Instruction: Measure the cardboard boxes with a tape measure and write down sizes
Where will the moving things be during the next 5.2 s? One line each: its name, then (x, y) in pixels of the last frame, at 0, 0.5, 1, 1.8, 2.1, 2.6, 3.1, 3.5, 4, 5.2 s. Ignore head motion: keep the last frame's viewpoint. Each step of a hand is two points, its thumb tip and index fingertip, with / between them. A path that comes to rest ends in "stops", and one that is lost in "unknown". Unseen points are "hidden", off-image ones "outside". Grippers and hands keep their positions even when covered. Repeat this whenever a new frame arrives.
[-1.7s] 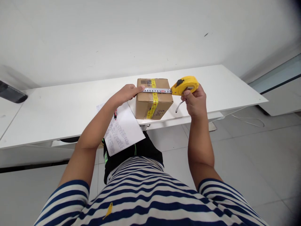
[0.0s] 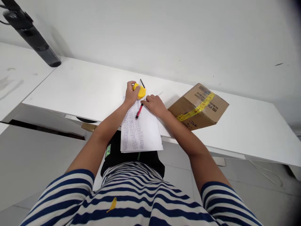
yellow tape measure: (140, 92) (140, 91) (141, 92) (142, 92) (142, 92) (142, 92) (143, 94) (141, 94) hidden (288, 137)
red and black pen: (140, 110) (158, 111) (153, 109) (153, 109) (153, 109) (153, 110) (154, 110) (153, 110) (147, 103) (147, 103)
left hand: (138, 86)/(135, 83) (139, 85)/(137, 83) (140, 86)/(137, 84) (142, 84)/(139, 85) (142, 85)/(139, 85) (141, 84)/(139, 85) (140, 81)/(139, 87) (136, 80)/(138, 88) unknown
right hand: (146, 104)/(142, 103) (145, 107)/(144, 112) (139, 109)/(146, 115) (140, 110)/(146, 116) (141, 109)/(146, 115) (140, 109)/(146, 115) (141, 109)/(149, 115) (141, 110)/(149, 115) (148, 102)/(147, 90) (282, 136)/(292, 127)

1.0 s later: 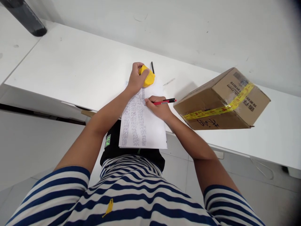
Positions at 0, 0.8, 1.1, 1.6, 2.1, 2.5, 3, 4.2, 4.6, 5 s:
yellow tape measure: (147, 77) (148, 77) (148, 77) (149, 77) (149, 80) (148, 79) hidden outside (282, 115) outside
red and black pen: (161, 102) (162, 102) (162, 101) (162, 102) (163, 103) (162, 102) (154, 93) stops
left hand: (147, 69)/(143, 66) (149, 66)/(146, 67) (149, 67)/(145, 67) (148, 66)/(145, 67) (148, 61)/(145, 70) (142, 60)/(144, 71) unknown
right hand: (144, 99)/(151, 107) (145, 100)/(151, 108) (145, 100)/(151, 108) (145, 99)/(151, 107) (146, 100)/(155, 108) (146, 100)/(155, 108) (155, 90)/(156, 74) outside (278, 120)/outside (289, 127)/outside

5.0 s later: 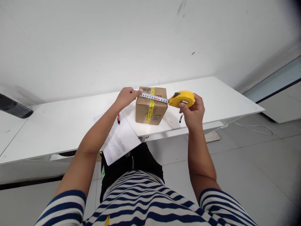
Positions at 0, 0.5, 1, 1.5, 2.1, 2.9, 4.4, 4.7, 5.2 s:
cardboard box with yellow tape: (151, 105) (151, 105) (151, 105) (149, 109) (147, 112) stops
yellow tape measure: (182, 99) (163, 119) (161, 109) (180, 120) (175, 113) (184, 115) (124, 136) (100, 122) (104, 113)
left hand: (144, 89)/(133, 96) (154, 85)/(149, 86) (157, 86)/(150, 90) unknown
right hand: (179, 104)/(188, 96) (151, 121)/(168, 119) (150, 112)/(163, 102) (168, 122)/(182, 115) (173, 113)/(175, 110) (176, 124)/(191, 110) (122, 139)/(126, 137) (106, 132)/(101, 124) (124, 114)/(119, 114)

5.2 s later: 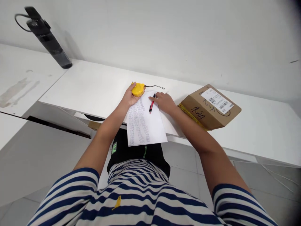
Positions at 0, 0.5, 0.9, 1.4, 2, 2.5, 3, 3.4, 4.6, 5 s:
yellow tape measure: (138, 90) (137, 89) (138, 89) (140, 90) (140, 90) (140, 90) (140, 90) (140, 90) (134, 89) (132, 89)
red and black pen: (152, 104) (169, 105) (158, 105) (158, 106) (158, 107) (159, 106) (159, 106) (159, 105) (161, 107) (152, 109)
left hand: (135, 82)/(139, 82) (134, 82)/(138, 81) (134, 82)/(139, 82) (132, 83)/(138, 84) (132, 82)/(138, 84) (133, 82)/(139, 84) (135, 81)/(140, 84) (136, 81)/(141, 84) (132, 81)/(135, 83) (129, 81)/(133, 83)
right hand: (157, 100)/(151, 98) (156, 101)/(157, 99) (147, 109)/(147, 111) (147, 110)/(147, 112) (147, 110)/(147, 112) (148, 110)/(148, 112) (148, 109)/(149, 112) (148, 110)/(149, 112) (150, 108)/(149, 111) (153, 105)/(149, 101)

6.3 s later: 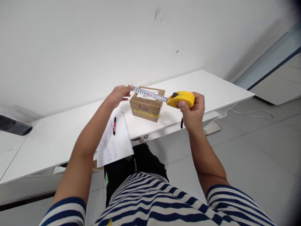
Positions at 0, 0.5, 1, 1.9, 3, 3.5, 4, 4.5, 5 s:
cardboard box with yellow tape: (147, 105) (147, 105) (147, 105) (147, 105) (141, 109) (140, 111) (141, 112) stops
yellow tape measure: (181, 100) (170, 96) (172, 96) (149, 118) (157, 113) (173, 114) (174, 101) (154, 128) (173, 93)
left hand: (134, 86)/(130, 93) (135, 94)/(132, 95) (138, 102)/(131, 102) unknown
right hand: (178, 102)/(185, 93) (168, 96)/(176, 87) (170, 94)/(176, 87) (143, 120)/(150, 107) (149, 117)/(161, 105) (172, 110)/(181, 110) (168, 105)/(184, 91) (150, 137)/(158, 113) (175, 98)/(180, 85)

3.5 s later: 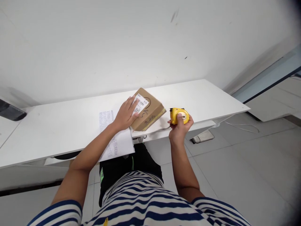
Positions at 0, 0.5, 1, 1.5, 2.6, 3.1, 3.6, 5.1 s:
yellow tape measure: (179, 116) (183, 103) (165, 127) (185, 95) (177, 113) (111, 135) (102, 113) (109, 115)
red and black pen: (118, 121) (118, 121) (118, 121) (118, 121) (118, 121) (118, 121) (116, 126) (128, 123)
right hand: (179, 112)/(186, 114) (177, 106)/(193, 95) (161, 135)/(170, 113) (184, 101)/(191, 88) (168, 123)/(184, 104) (117, 138)/(109, 133) (120, 120)/(118, 121) (115, 124)/(124, 128)

